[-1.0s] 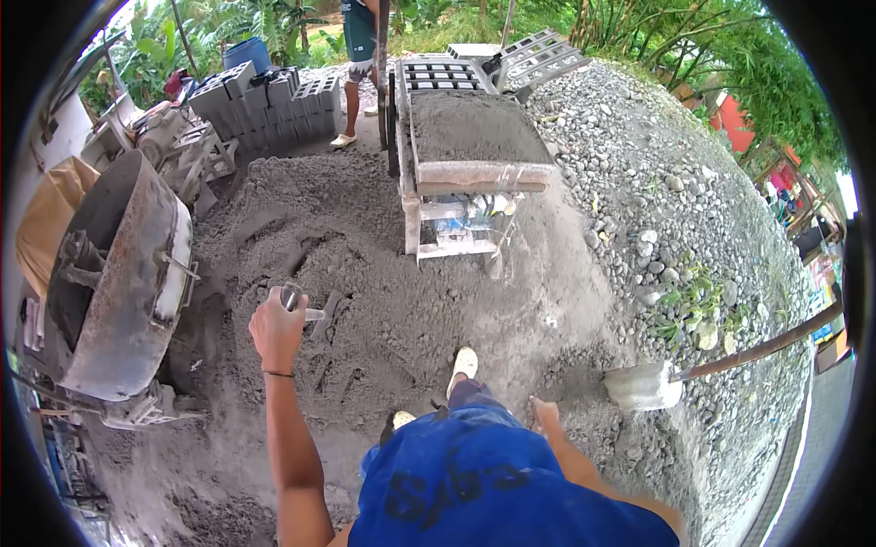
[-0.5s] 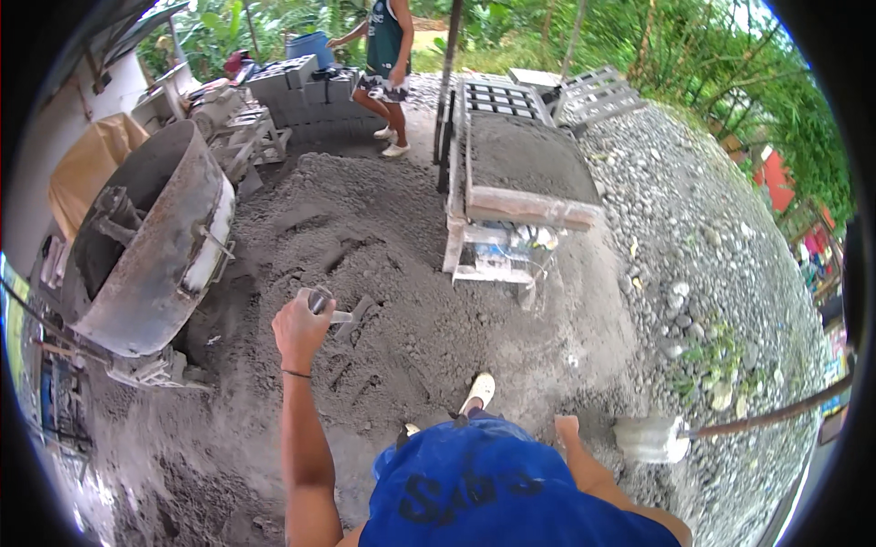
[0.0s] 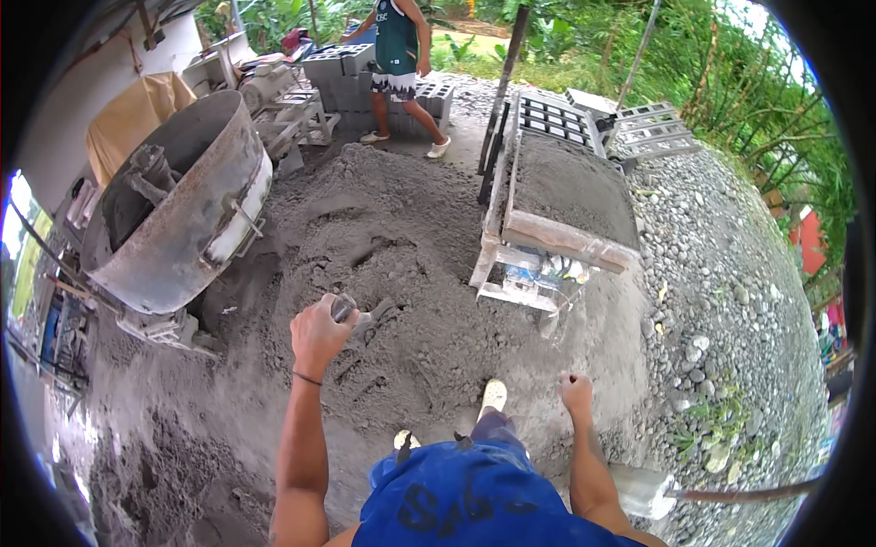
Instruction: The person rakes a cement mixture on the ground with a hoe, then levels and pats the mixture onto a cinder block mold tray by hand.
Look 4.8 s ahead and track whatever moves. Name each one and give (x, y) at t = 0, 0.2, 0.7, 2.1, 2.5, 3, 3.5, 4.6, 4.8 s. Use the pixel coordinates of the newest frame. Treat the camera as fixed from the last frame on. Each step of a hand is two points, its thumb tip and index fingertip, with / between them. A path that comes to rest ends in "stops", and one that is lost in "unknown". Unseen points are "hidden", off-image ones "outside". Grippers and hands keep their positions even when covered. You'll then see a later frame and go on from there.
shovel with metal D-handle: (364, 321) (382, 307) (417, 289) (375, 300) (389, 307) (414, 302) (445, 283) (422, 270) (422, 269)
left hand: (359, 311)/(342, 305) (369, 300)/(349, 297) (393, 286)/(372, 304) (340, 293)/(331, 309) (354, 312)/(346, 327) (371, 314)/(363, 333) (415, 307)/(409, 324) (386, 281)/(381, 305) (385, 280)/(378, 303)
right hand: (563, 377)/(567, 382) (558, 328)/(563, 328) (563, 167)/(575, 150) (597, 205)/(613, 196) (624, 194)/(638, 186) (582, 179)/(584, 156) (581, 137)/(582, 127) (535, 144)/(530, 134) (563, 134)/(562, 122)

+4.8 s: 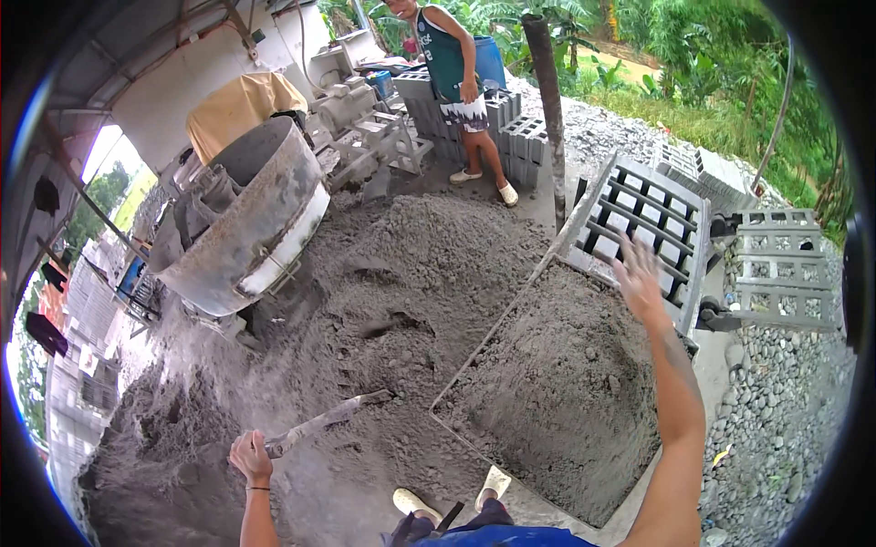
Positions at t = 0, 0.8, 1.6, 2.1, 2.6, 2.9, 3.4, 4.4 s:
shovel with metal D-handle: (326, 418) (331, 430) (340, 429) (312, 425) (235, 383) (379, 368) (344, 389) (344, 389)
left hand: (256, 430)/(258, 439) (274, 448)/(274, 454) (304, 455)/(294, 453) (274, 448)/(258, 440) (194, 381)/(187, 369) (377, 393)/(361, 380) (330, 424)/(311, 395) outside/(362, 545)
right hand: (610, 271)/(621, 243) (660, 331)/(673, 306) (656, 329)/(677, 307) (690, 293)/(696, 272) (665, 397)/(671, 376) (676, 410)/(684, 394) outside outside/(467, 545)

